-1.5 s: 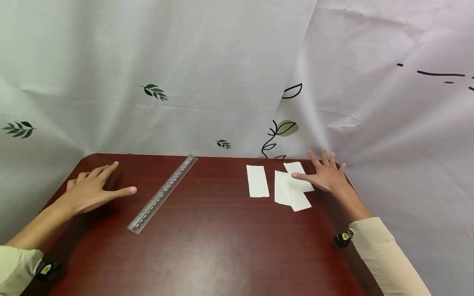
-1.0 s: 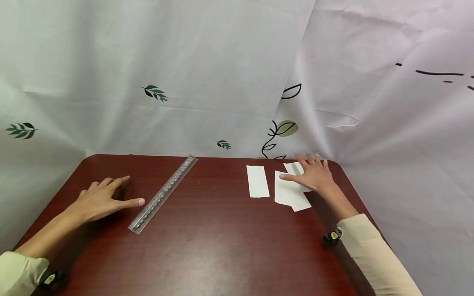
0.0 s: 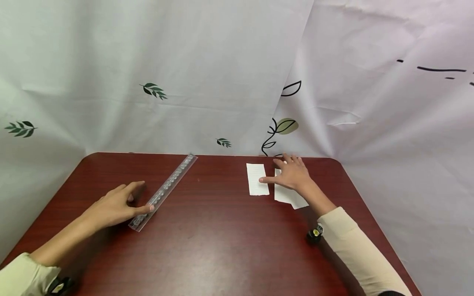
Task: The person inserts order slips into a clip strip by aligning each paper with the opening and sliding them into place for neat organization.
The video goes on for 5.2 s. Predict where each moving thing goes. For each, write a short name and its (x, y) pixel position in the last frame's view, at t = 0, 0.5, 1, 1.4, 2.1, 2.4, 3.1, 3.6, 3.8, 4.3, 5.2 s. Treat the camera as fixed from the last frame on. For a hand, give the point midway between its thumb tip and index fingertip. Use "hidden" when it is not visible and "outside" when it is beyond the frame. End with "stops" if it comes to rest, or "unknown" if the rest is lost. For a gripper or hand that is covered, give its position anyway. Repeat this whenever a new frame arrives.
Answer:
white paper order slip: (258, 179) (258, 179) (259, 178) (258, 177) (255, 175) (253, 174) (247, 169) (239, 167) (235, 167) (230, 166) (215, 162)
left hand: (140, 197) (143, 201) (144, 206) stops
right hand: (266, 171) (259, 180) (256, 179) (256, 176) (251, 173) (253, 169) (247, 165) (239, 163) (234, 163) (229, 162) (214, 159)

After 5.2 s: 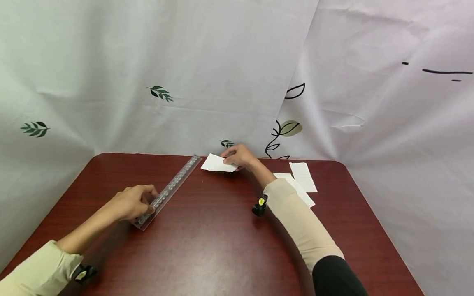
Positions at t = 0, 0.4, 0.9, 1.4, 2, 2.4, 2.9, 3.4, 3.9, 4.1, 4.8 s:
white paper order slip: (219, 164) (212, 164) (209, 165) (205, 165) (202, 167) (202, 168) (200, 171) (198, 176) stops
right hand: (218, 161) (212, 161) (209, 161) (205, 160) (201, 162) (200, 164) (198, 168) (195, 172) stops

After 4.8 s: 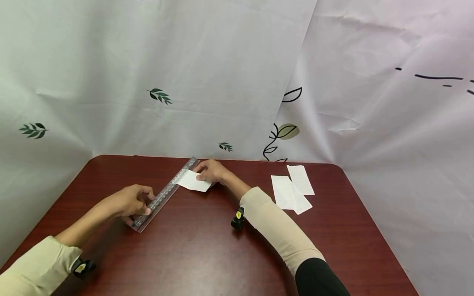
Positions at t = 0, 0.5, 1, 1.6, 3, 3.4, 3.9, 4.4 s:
white paper order slip: (194, 181) (193, 180) (193, 181) (193, 184) (190, 189) (188, 189) (186, 192) (184, 195)
right hand: (190, 177) (190, 177) (190, 177) (188, 179) (183, 184) (183, 185) (180, 188) (178, 190)

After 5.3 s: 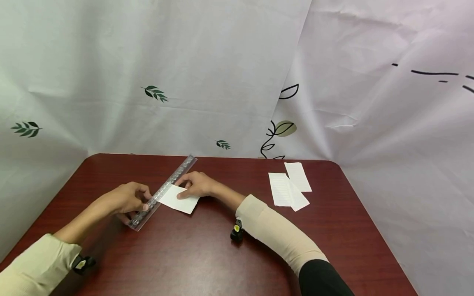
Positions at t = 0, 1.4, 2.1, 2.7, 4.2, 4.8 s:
white paper order slip: (177, 198) (169, 210) (163, 219) (160, 223) stops
right hand: (170, 193) (163, 204) (156, 213) (152, 216) (151, 217) (155, 215)

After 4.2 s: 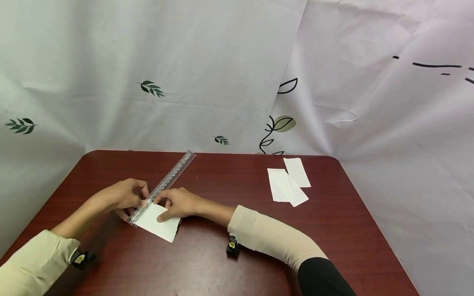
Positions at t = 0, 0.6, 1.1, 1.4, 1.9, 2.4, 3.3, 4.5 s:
right hand: (149, 214) (153, 212) (170, 205) (181, 201) (197, 197) (211, 195) (241, 190) (274, 181)

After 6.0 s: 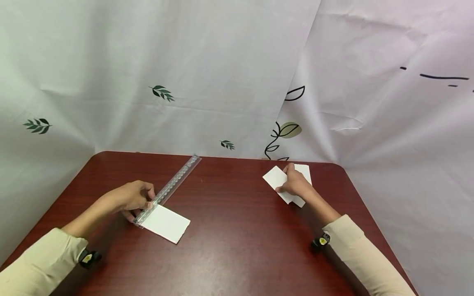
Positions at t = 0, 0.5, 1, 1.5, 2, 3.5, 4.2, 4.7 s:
white paper order slip: (280, 184) (275, 183) (270, 180) (262, 178) (250, 179) (234, 174) (224, 170) (217, 169)
right hand: (279, 181) (276, 180) (271, 177) (260, 174) (249, 173) (231, 168) (222, 165) (215, 163)

